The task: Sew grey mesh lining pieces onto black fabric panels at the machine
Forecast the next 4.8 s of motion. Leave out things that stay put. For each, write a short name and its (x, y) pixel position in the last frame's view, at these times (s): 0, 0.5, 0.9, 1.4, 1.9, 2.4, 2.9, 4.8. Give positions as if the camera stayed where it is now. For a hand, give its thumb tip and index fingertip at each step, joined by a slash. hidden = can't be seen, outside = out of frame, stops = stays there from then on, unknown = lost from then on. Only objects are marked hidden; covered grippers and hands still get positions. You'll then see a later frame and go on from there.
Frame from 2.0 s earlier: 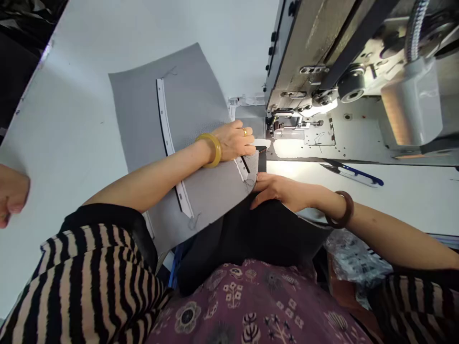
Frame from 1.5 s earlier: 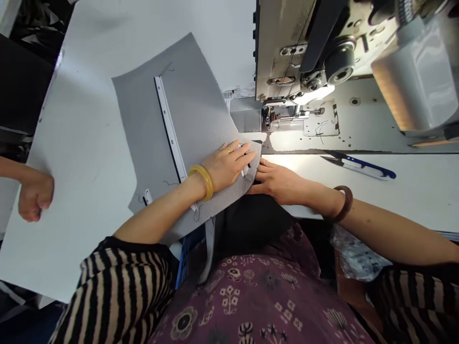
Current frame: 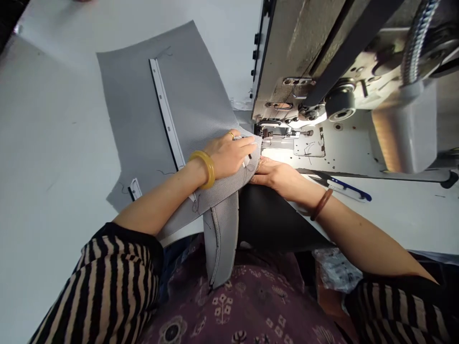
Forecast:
grey mesh lining with white strips: (170, 127) (170, 125) (171, 124) (174, 124) (175, 124) (177, 122) (173, 123) (174, 157)
black fabric panel: (269, 220) (274, 220) (274, 222) (273, 220) (274, 221) (276, 222) (272, 216) (278, 222)
left hand: (242, 154)/(253, 151) (245, 150)/(254, 149) (243, 150)/(253, 149) (240, 149)/(253, 147) (242, 150)/(253, 149) (245, 146)/(252, 146) (243, 149)/(252, 144) (265, 185)/(258, 183)
right hand: (254, 181)/(239, 184) (255, 178)/(241, 182) (254, 184)/(238, 181) (259, 175)/(246, 178) (260, 177)/(247, 178) (260, 174)/(245, 174) (284, 171)/(271, 172) unknown

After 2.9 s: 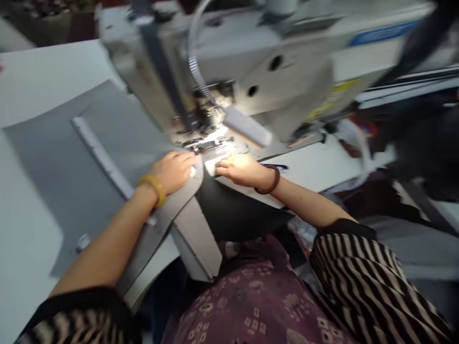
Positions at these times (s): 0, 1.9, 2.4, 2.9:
grey mesh lining with white strips: (108, 167) (111, 194) (107, 190) (107, 190)
black fabric panel: (233, 210) (241, 213) (218, 237) (167, 291)
long flat white strip: hidden hidden (320, 262) (315, 243)
left hand: (190, 166)/(199, 160) (216, 188)/(213, 189) unknown

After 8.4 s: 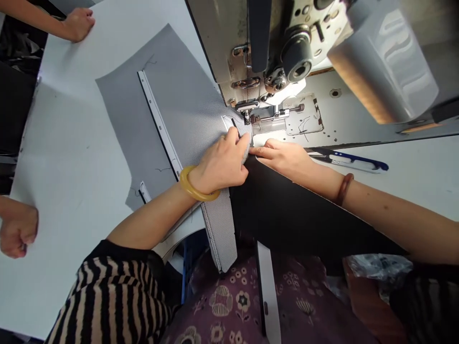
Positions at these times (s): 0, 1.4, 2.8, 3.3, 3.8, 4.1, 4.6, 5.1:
grey mesh lining with white strips: (162, 132) (164, 130) (167, 129) (166, 130) (162, 128) (164, 126) (164, 124) (163, 121)
black fabric panel: (287, 212) (288, 198) (286, 194) (285, 192) (277, 201) (261, 196) (273, 201) (274, 197)
left hand: (240, 163)/(246, 144) (230, 153)/(242, 149) (235, 151)/(241, 138) (218, 120)/(222, 125) (231, 160)/(243, 131) (225, 147)/(237, 134) (227, 153)/(234, 138) (231, 149)/(234, 139)
right hand: (261, 159)/(260, 167) (263, 158)/(253, 153) (267, 146)/(251, 146) (267, 155)/(251, 146) (256, 164)/(246, 144) (253, 160)/(242, 145) (265, 160)/(250, 155) (263, 154)/(251, 150)

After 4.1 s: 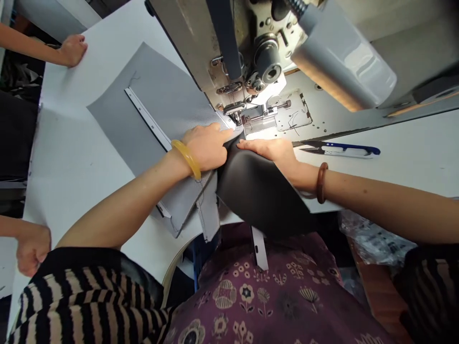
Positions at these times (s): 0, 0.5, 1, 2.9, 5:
black fabric panel: (260, 193) (272, 196) (273, 193) (267, 192) (240, 194)
left hand: (219, 149)/(231, 136) (222, 155)/(228, 139) (226, 151)/(228, 141) (227, 134)/(222, 120) (216, 145)/(232, 145)
right hand: (248, 159)/(237, 145) (260, 157)/(245, 154) (258, 152)/(246, 150) (260, 154)/(240, 141) (234, 156)/(230, 153)

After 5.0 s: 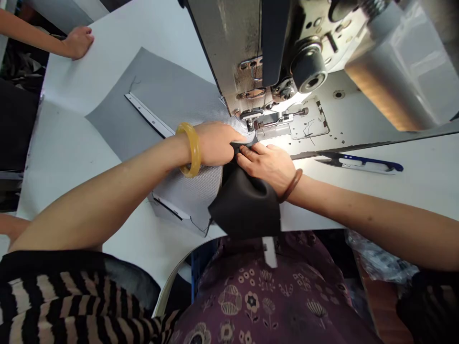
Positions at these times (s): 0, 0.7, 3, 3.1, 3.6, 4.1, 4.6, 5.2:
grey mesh lining with white strips: (166, 132) (163, 143) hidden (161, 146) (170, 146) stops
black fabric panel: (247, 203) (255, 210) (239, 203) (239, 207) (231, 208) (239, 206) (247, 220) (244, 214)
left hand: (227, 152)/(241, 151) (240, 160)/(241, 156) unknown
right hand: (243, 163)/(239, 159) (249, 157)/(245, 160) (248, 173)/(234, 156) (251, 174)/(234, 160) (240, 179)/(230, 167) (248, 172)/(236, 163) (255, 194)/(242, 188) (255, 193)/(243, 185)

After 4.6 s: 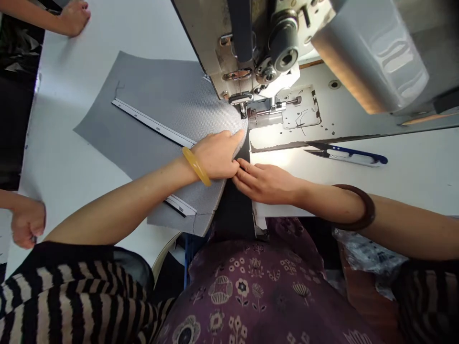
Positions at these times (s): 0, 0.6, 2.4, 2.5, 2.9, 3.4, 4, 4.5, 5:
grey mesh lining with white strips: (164, 130) (161, 128) (163, 126) (163, 126) (153, 127) (162, 130) (161, 133) (161, 134) (163, 127)
black fabric panel: (235, 205) (233, 200) (249, 197) (249, 198) (247, 198) (241, 196) (246, 202) (250, 201) (252, 188)
right hand: (245, 181)/(233, 175) (245, 181)/(235, 172) (253, 171)/(240, 166) (253, 171)/(239, 166) (250, 174)/(240, 165) (250, 170)/(243, 168) (250, 173)/(244, 171) (252, 175)/(243, 168) (251, 163)/(243, 156)

